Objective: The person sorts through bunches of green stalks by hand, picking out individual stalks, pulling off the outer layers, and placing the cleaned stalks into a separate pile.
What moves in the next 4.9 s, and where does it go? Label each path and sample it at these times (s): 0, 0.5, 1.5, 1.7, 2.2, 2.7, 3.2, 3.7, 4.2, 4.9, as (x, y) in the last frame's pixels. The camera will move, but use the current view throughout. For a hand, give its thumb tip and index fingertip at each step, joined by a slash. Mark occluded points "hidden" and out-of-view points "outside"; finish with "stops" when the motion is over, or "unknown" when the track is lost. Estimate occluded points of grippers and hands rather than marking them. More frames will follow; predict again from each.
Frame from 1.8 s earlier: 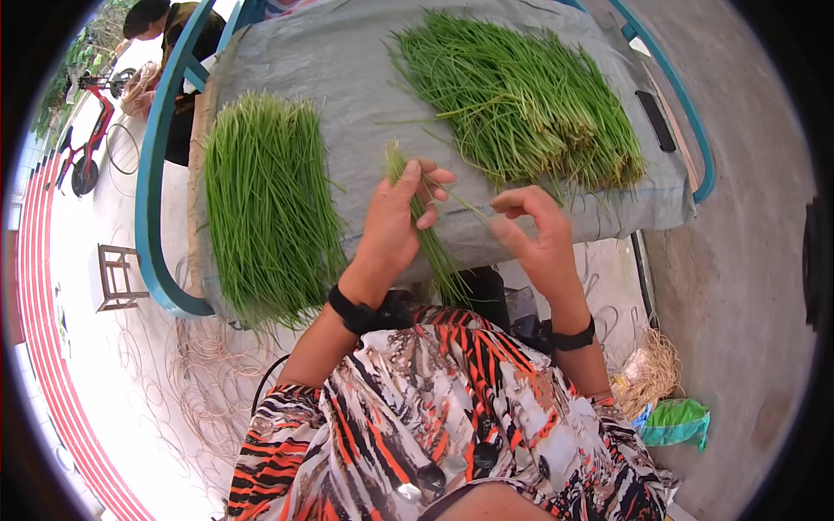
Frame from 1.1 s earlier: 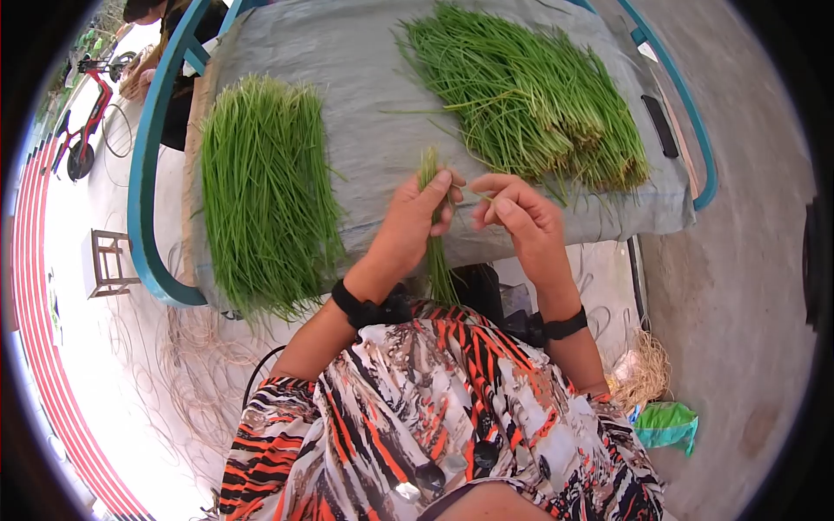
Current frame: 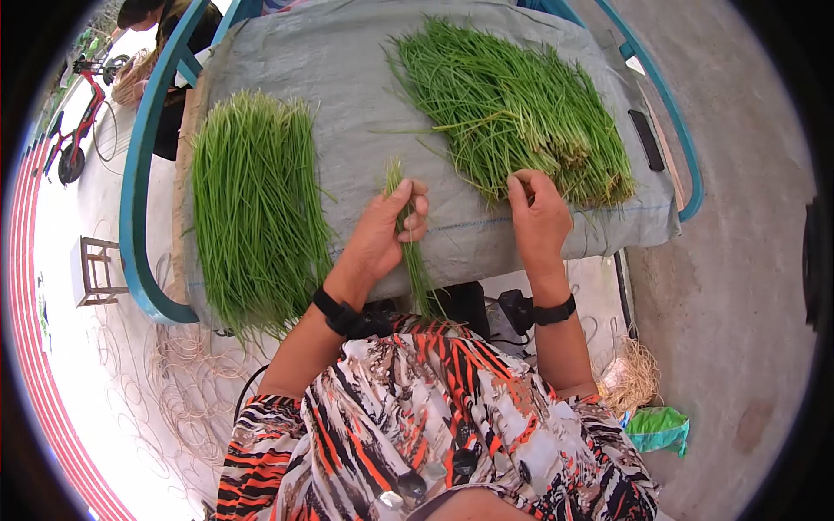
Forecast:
bunch of green stalks: (407, 237) (414, 245) (424, 250) (426, 250) (427, 251) (439, 242) (436, 243) (409, 242) (412, 245) (404, 259)
single green stalk: (495, 169) (508, 197) (469, 229) (469, 223) (469, 221) hidden hidden hidden hidden hidden
left hand: (405, 182)/(420, 191) (419, 188)/(437, 199) (460, 223)/(469, 242) (457, 220)/(468, 241) (461, 220)/(470, 241) (469, 225)/(482, 235) (466, 229)/(471, 249) (426, 193)/(443, 208) (424, 194)/(443, 207) (422, 200)/(437, 212)
right hand: (515, 182)/(520, 178) (534, 220)/(526, 229) (505, 226)/(500, 232) (499, 222)/(498, 211) (502, 218)/(495, 211) (504, 210)/(494, 208) (528, 197)/(513, 199) (558, 283)/(547, 284) (483, 218)/(474, 212) (506, 147)/(494, 149)

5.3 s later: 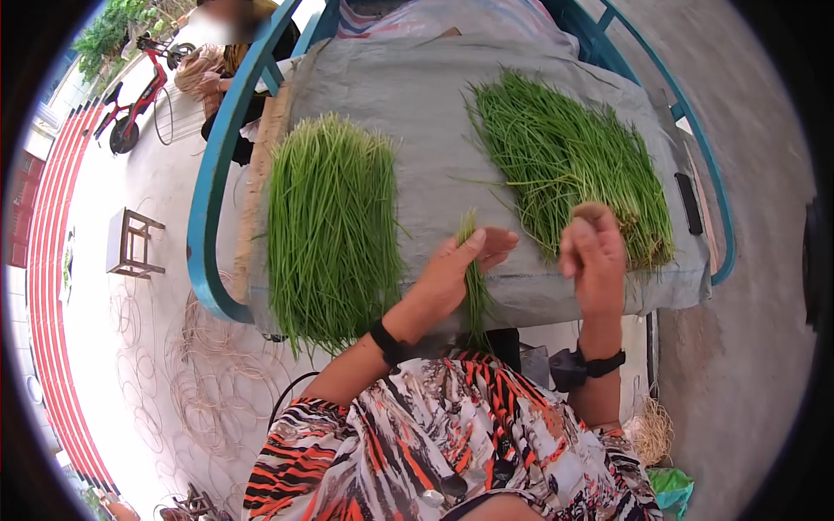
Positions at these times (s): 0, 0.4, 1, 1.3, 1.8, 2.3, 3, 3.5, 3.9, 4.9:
bunch of green stalks: (473, 279) (485, 281) (495, 275) (485, 263) (486, 264) (472, 259) (491, 264) (479, 256) (492, 269) (473, 247)
left hand: (481, 229)/(506, 233) (494, 229)/(518, 233) (490, 223)/(516, 229) (463, 208)/(479, 212) (460, 201)/(471, 201) (433, 191)/(444, 189) (467, 201)/(483, 205) (450, 194)/(464, 204) (510, 220)/(528, 234) (436, 180)/(446, 177)
right hand: (580, 221)/(576, 212) (505, 235)/(511, 234) (500, 235)/(513, 231) (527, 257)/(532, 253) (575, 283)/(578, 277) (589, 302)/(592, 294) (509, 273)/(516, 264) (553, 246)/(548, 243) (537, 234)/(533, 230) (529, 231)/(468, 259)

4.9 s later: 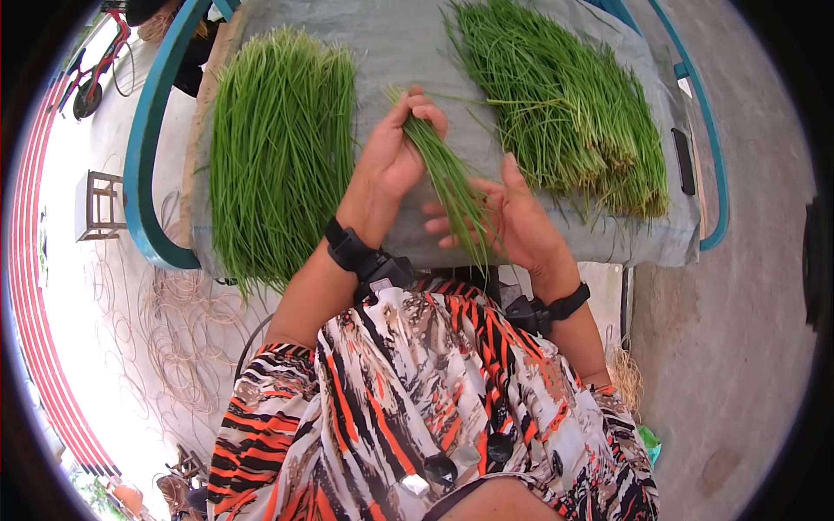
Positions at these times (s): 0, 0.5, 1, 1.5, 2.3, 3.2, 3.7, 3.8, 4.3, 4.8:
bunch of green stalks: (443, 169) (448, 173) (453, 177) (449, 176) (242, 141) hidden hidden hidden hidden hidden
left hand: (402, 91)/(413, 88) (405, 97)/(414, 95) (407, 96)/(412, 94) (407, 97)/(417, 97) (253, 65)/(236, 61) (304, 97)/(265, 62) (124, 266)/(124, 247) (156, 280)/(167, 269) (325, 256)/(311, 247) (323, 247)/(314, 246)
right hand: (512, 154)/(436, 183) (522, 160)/(448, 184) (520, 185)/(469, 193) (514, 193)/(472, 187) (484, 214)/(479, 227) (485, 214)/(477, 224) (534, 199)/(530, 193) (545, 194)/(545, 181) stops

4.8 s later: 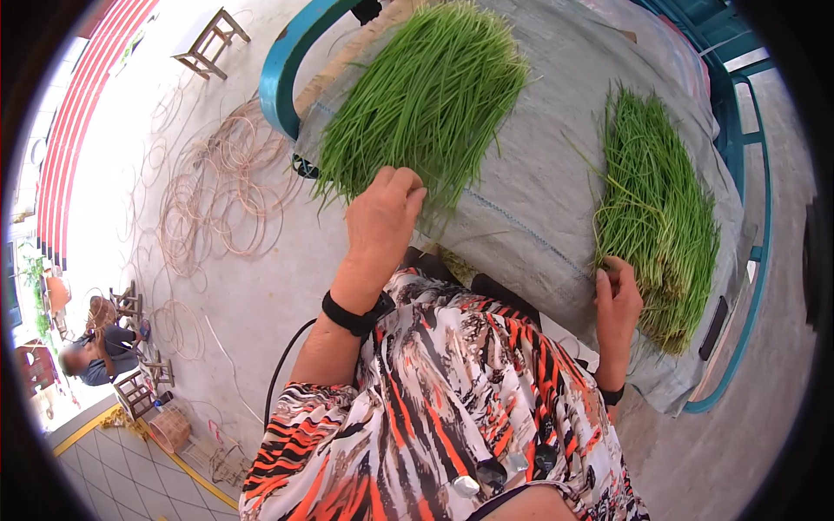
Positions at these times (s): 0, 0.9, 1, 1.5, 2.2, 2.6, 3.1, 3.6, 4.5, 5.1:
small bunch of green stalks: hidden hidden hidden hidden hidden hidden (595, 241) (590, 249) (561, 259) (557, 221)
left hand: (418, 194)/(412, 188) (420, 183)/(419, 190) (423, 181)/(421, 186) (427, 182)/(423, 185) (481, 282)/(484, 280) (516, 261)/(521, 256) (543, 234)/(541, 233) (562, 247)/(571, 239) (548, 258)/(550, 251) (579, 198)/(577, 210)
right hand: (603, 274)/(608, 260) (447, 201)/(446, 184) (438, 186)/(438, 175) (445, 179)/(447, 174) (571, 258)/(576, 247) (579, 246)/(587, 241) (613, 267)/(614, 265) (626, 265)/(618, 260) (571, 263)/(572, 260) (568, 240)/(550, 235)

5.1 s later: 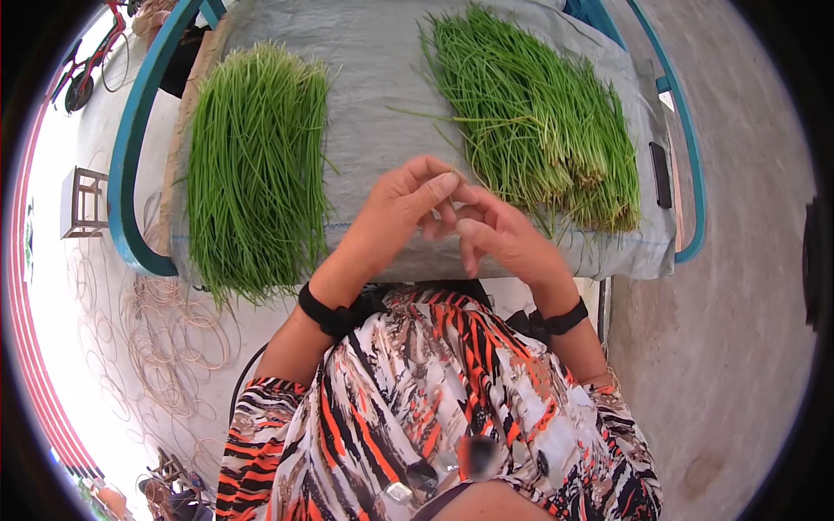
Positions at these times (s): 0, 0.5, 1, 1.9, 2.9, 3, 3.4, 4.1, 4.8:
small bunch of green stalks: (443, 206) (396, 169) (415, 171) (519, 248) (462, 227) (463, 228) (458, 223) (454, 223) (491, 235)
left hand: (450, 174)/(457, 183) (385, 139)/(395, 139) (421, 154)/(429, 155) (520, 249)/(528, 244) (490, 223)/(487, 228) (492, 220)/(489, 225) (480, 222)/(482, 236) (467, 197)/(474, 213) (519, 265)/(528, 239)
right hand: (463, 217)/(447, 218) (513, 246)/(509, 251) (549, 150)/(558, 151) (546, 260)/(550, 261) (576, 193)/(577, 195) (564, 171)/(572, 172) (561, 153)/(564, 157) (613, 179)/(603, 175) (555, 206)/(538, 212)

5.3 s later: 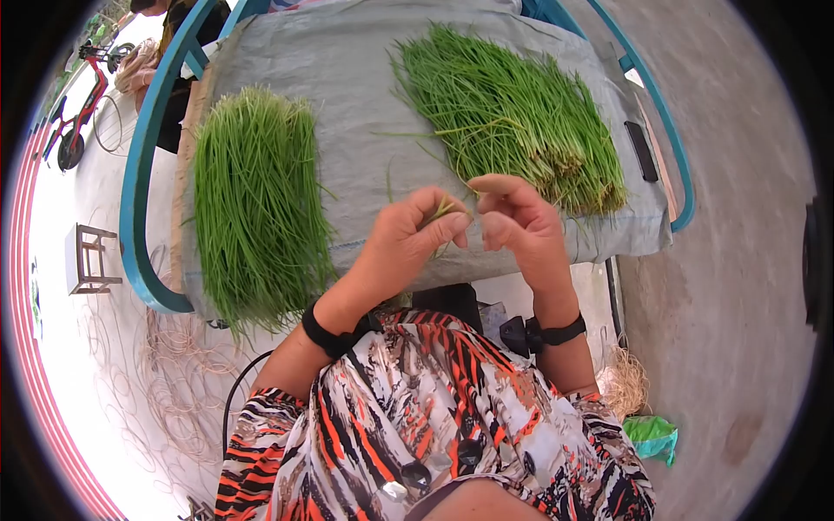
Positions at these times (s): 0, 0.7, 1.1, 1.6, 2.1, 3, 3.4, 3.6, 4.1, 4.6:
small bunch of green stalks: (433, 219) (435, 219) (420, 212) (420, 182) (415, 184) (414, 195) (415, 196) (418, 200) (480, 221) (493, 214)
single green stalk: hidden hidden hidden hidden hidden (527, 138) (552, 144) (567, 162) (543, 219) (538, 199)
left hand: (463, 219)/(462, 221) (452, 196)/(457, 212) (439, 173)/(448, 194) (379, 99)/(395, 100) (336, 93)/(345, 87) (390, 123)/(396, 118) (393, 120)/(402, 120) (418, 118)/(433, 124) (535, 207)/(536, 201) (525, 201)/(519, 196)
right hand: (486, 214)/(482, 193) (472, 188)/(468, 180) (519, 164)/(511, 160) (471, 191)/(449, 210) (501, 249)/(485, 267) (542, 149)/(545, 149) (603, 162)/(596, 163) (642, 185)/(626, 186) (599, 198)/(578, 198) (536, 211)/(553, 180)

